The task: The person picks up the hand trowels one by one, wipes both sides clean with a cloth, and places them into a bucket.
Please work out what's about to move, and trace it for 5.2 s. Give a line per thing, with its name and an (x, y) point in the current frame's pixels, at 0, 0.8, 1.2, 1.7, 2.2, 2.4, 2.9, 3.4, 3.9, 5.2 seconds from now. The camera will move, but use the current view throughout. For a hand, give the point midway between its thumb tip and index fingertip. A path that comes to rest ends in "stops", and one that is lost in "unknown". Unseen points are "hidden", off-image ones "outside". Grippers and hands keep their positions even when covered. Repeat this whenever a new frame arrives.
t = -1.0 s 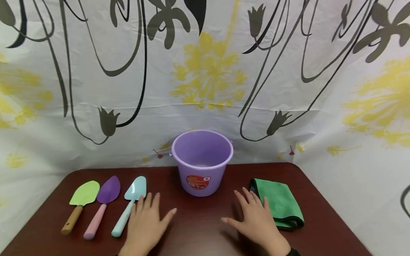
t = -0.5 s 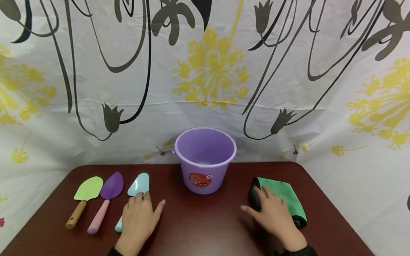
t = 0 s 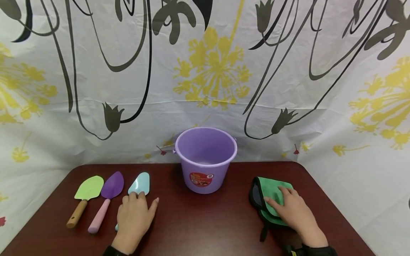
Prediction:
green cloth with black trim: (277, 202) (277, 202) (277, 202) (277, 202) (277, 202) (277, 202) (276, 202) (276, 202) (275, 201) (271, 195)
left hand: (151, 202) (151, 206) (150, 205) (139, 204) (137, 205) (136, 205) (135, 205) (134, 205) (133, 207) (134, 208)
right hand: (275, 193) (288, 194) (292, 198) (293, 202) (293, 199) (295, 199) (290, 203) (288, 207) (287, 201) (284, 195)

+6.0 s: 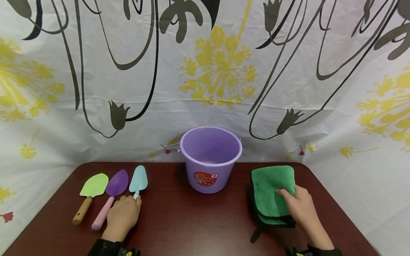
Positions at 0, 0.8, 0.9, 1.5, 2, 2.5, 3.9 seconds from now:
light blue hand trowel: (136, 193) (139, 189) (140, 189) (149, 184) (158, 184) (166, 181) (196, 188)
green cloth with black trim: (273, 194) (267, 197) (266, 198) (258, 199) (249, 201) (238, 199) (224, 198)
left hand: (137, 204) (141, 197) (142, 197) (153, 190) (164, 191) (173, 188) (201, 200)
right hand: (283, 193) (276, 192) (275, 192) (266, 193) (257, 193) (246, 191) (231, 190)

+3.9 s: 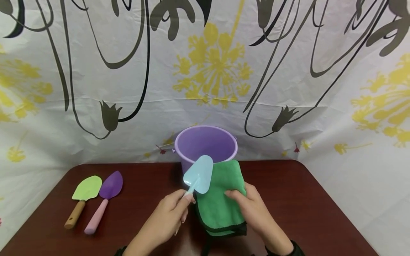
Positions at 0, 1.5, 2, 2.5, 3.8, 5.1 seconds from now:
light blue hand trowel: (192, 189) (194, 197) (193, 195) (193, 196) (196, 200) (197, 199)
green cloth with black trim: (220, 198) (213, 202) (213, 200) (215, 198) stops
left hand: (196, 201) (197, 209) (195, 208) (196, 209) (198, 215) (198, 215)
right hand: (227, 190) (218, 186) (216, 190) (222, 188) (222, 191) (225, 191)

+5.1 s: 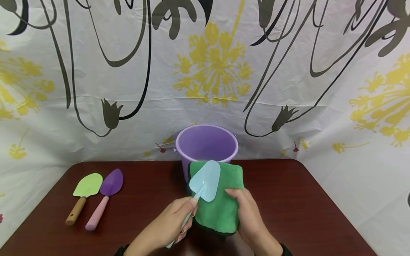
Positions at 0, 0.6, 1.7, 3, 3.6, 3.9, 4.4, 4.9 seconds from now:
green cloth with black trim: (217, 197) (219, 194) (226, 187) (216, 197) (213, 201) (212, 202) (217, 198) (228, 190)
right hand: (225, 188) (231, 185) (241, 181) (228, 190) (223, 194) (222, 194) (232, 189) (242, 185)

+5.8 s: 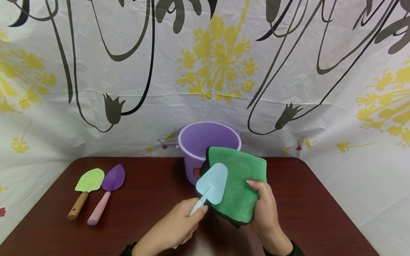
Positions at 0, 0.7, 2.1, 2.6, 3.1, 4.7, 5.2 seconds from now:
light blue hand trowel: (204, 198) (203, 199) (208, 203) (210, 205) (211, 207) stops
green cloth with black trim: (235, 185) (221, 193) (213, 197) (225, 189) (237, 183) hidden hidden
left hand: (206, 217) (206, 217) (206, 222) (208, 224) stops
right hand: (248, 181) (233, 187) (232, 184) (245, 180) (258, 176) unknown

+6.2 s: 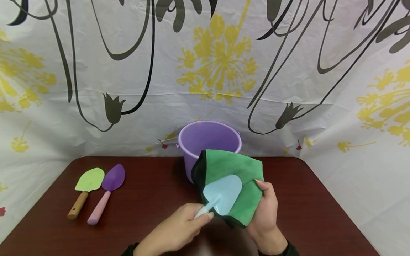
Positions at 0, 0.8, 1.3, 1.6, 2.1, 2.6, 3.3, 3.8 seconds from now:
green cloth with black trim: (229, 186) (241, 182) (236, 182) (231, 182) (231, 182) (229, 186) (220, 192) (223, 189)
right hand: (252, 179) (258, 187) (243, 185) (239, 186) (226, 194) (217, 197) (204, 210) (209, 207)

